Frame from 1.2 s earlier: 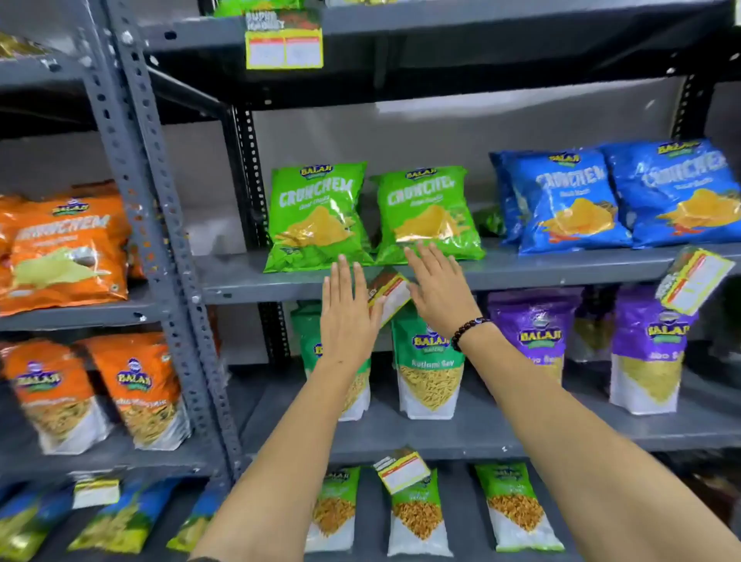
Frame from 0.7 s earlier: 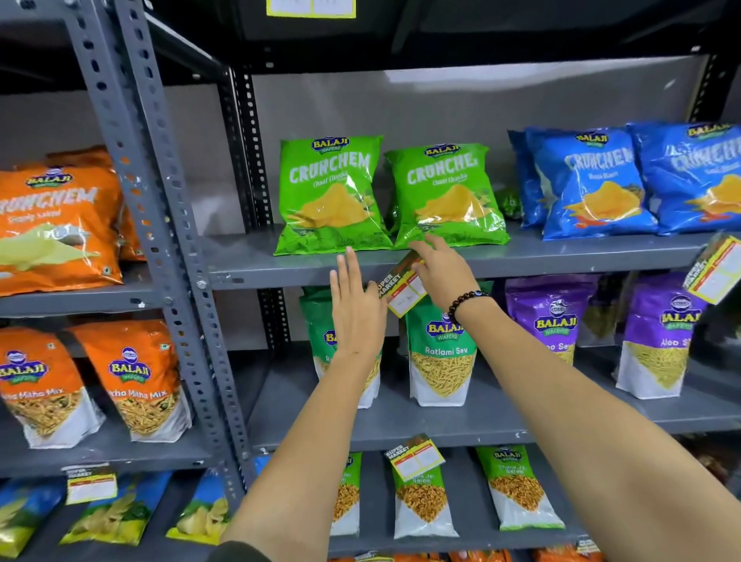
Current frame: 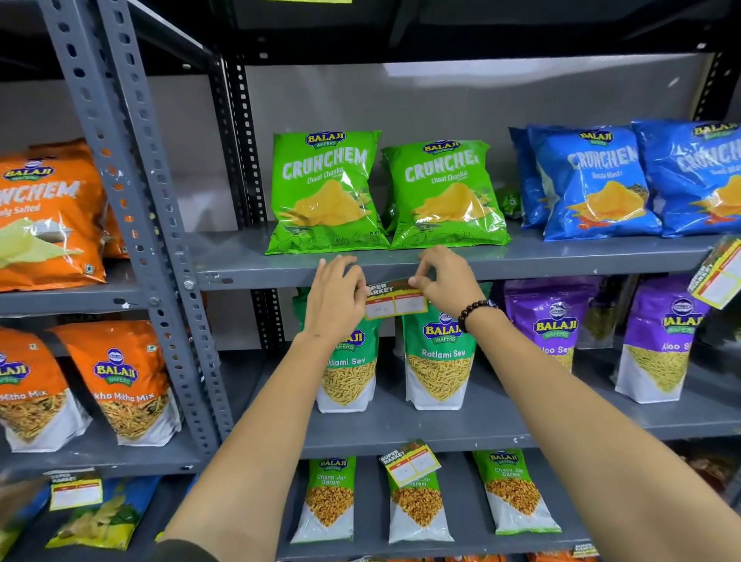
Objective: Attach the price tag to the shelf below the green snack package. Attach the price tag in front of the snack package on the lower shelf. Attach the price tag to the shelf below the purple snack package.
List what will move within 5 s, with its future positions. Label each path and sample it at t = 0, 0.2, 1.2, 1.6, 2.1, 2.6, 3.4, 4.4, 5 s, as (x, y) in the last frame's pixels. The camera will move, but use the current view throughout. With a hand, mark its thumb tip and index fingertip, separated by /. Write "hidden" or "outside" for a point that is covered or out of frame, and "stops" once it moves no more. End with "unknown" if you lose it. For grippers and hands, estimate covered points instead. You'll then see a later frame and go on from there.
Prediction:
yellow supermarket price tag: (410, 462) (410, 462) (410, 462) (410, 462) (406, 463) (405, 469) (397, 459) stops
left hand: (361, 285)/(357, 288) (365, 272)/(360, 274) (378, 283)/(343, 253) (384, 467)/(372, 449) (386, 465)/(375, 461) (375, 472)/(375, 475) (376, 446)/(366, 436) (488, 438)/(471, 403) (614, 426)/(606, 410)
right hand: (411, 277)/(422, 281) (417, 274)/(425, 280) (408, 292)/(427, 257) (436, 448)/(429, 429) (425, 446)/(425, 447) (428, 452)/(424, 456) (415, 445)/(421, 436) (539, 442)/(554, 419) (640, 456)/(639, 450)

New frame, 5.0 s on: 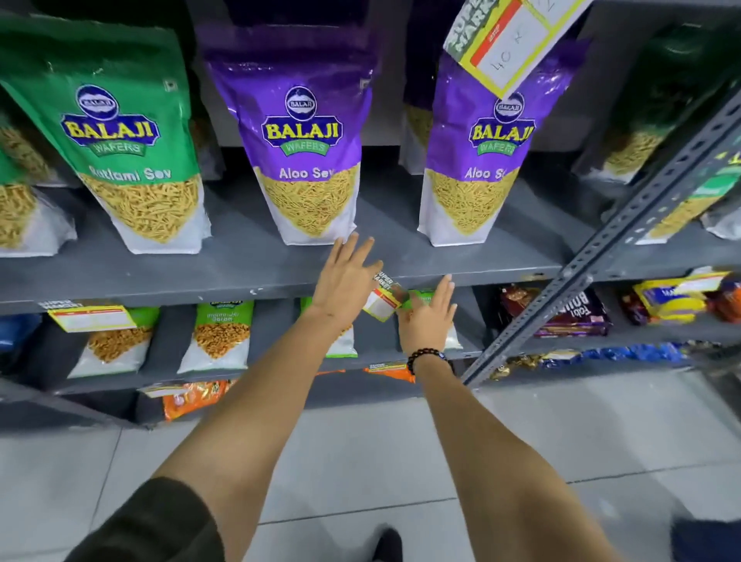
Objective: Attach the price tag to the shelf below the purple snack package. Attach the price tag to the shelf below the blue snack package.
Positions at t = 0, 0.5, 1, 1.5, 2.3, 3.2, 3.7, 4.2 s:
yellow supermarket price tag: (383, 297) (394, 301) (406, 297) (408, 294) (414, 305) stops
yellow supermarket price tag: (513, 32) (513, 32) (513, 32) (513, 32) (513, 32) (508, 16) (491, 58) (482, 12)
left hand: (375, 276)/(377, 257) (368, 279)/(371, 274) (370, 296)/(371, 295) (384, 279)/(368, 269) (411, 259)/(379, 225) (453, 33)/(450, 52) outside/(429, 14) outside
right hand: (405, 306)/(411, 299) (416, 300)/(417, 306) (432, 282)/(435, 285) (425, 280)/(436, 271) (436, 249)/(463, 203) outside outside/(570, 3) outside

